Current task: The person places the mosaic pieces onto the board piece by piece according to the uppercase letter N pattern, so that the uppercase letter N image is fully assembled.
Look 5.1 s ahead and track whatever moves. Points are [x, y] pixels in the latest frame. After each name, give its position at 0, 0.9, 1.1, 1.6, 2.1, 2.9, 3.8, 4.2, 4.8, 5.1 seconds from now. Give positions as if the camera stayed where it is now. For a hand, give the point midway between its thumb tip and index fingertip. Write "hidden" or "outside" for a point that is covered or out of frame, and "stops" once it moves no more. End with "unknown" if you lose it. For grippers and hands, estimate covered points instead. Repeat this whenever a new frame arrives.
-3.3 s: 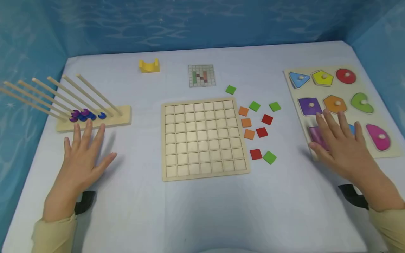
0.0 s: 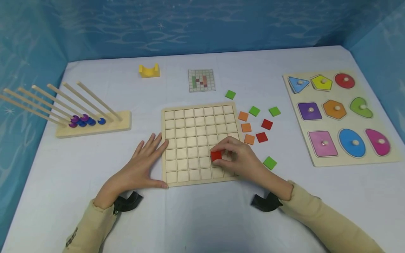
orange square tile: [249, 140] [249, 140] [249, 140] [249, 140] [249, 140] [249, 139] [235, 136] [217, 144] [214, 148] [214, 149]
right hand: [219, 158] [219, 162] [218, 162] [221, 157] [261, 136] [253, 140] [238, 137] [220, 146] [217, 150] [217, 150]

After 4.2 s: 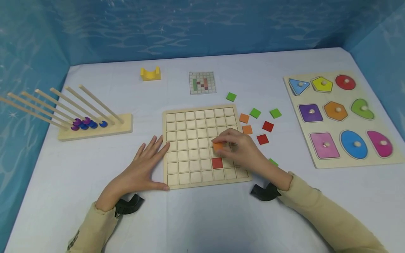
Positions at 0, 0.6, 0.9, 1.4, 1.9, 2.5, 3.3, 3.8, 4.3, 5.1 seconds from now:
orange square tile: [247, 130] [247, 130] [247, 130] [247, 130] [247, 130] [247, 132] [241, 129] [217, 134] [214, 140] [214, 142]
right hand: [221, 148] [218, 152] [218, 152] [223, 147] [253, 129] [252, 132] [245, 130] [222, 135] [218, 140] [227, 130]

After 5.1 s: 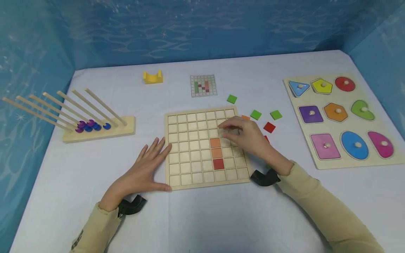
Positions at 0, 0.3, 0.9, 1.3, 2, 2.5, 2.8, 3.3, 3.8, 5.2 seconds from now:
orange square tile: [246, 117] [246, 117] [245, 119] [245, 120] [245, 120] [226, 120] [216, 127] [213, 132] stops
right hand: [228, 132] [247, 114] [252, 116] [250, 120] [250, 119] [231, 119] [221, 126] [217, 132] [217, 133] [283, 161]

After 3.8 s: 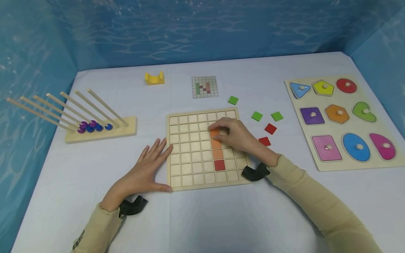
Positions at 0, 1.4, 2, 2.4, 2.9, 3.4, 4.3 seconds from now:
green square tile: hidden [278, 165] [276, 164] [268, 155] [226, 135] [189, 133] [184, 136]
right hand: [218, 134] [284, 163] [277, 164] [270, 155] [228, 136] [190, 133] [184, 138]

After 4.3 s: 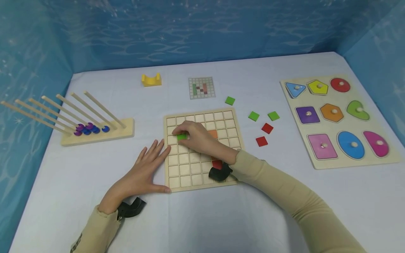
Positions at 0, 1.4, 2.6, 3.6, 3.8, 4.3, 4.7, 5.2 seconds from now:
red square tile: [261, 141] hidden [260, 142] [205, 135] [196, 140] [193, 145] stops
right hand: [182, 139] [240, 124] [265, 141] [209, 134] [200, 139] [196, 145] [196, 146] [224, 128]

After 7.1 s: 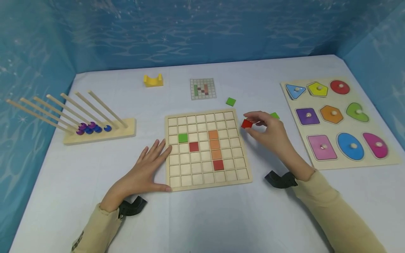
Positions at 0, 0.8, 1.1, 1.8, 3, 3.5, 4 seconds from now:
red square tile: [247, 124] [208, 150] [206, 154] stops
right hand: [252, 124] [212, 150] [210, 155] [209, 155] [211, 152] [258, 115] [259, 117]

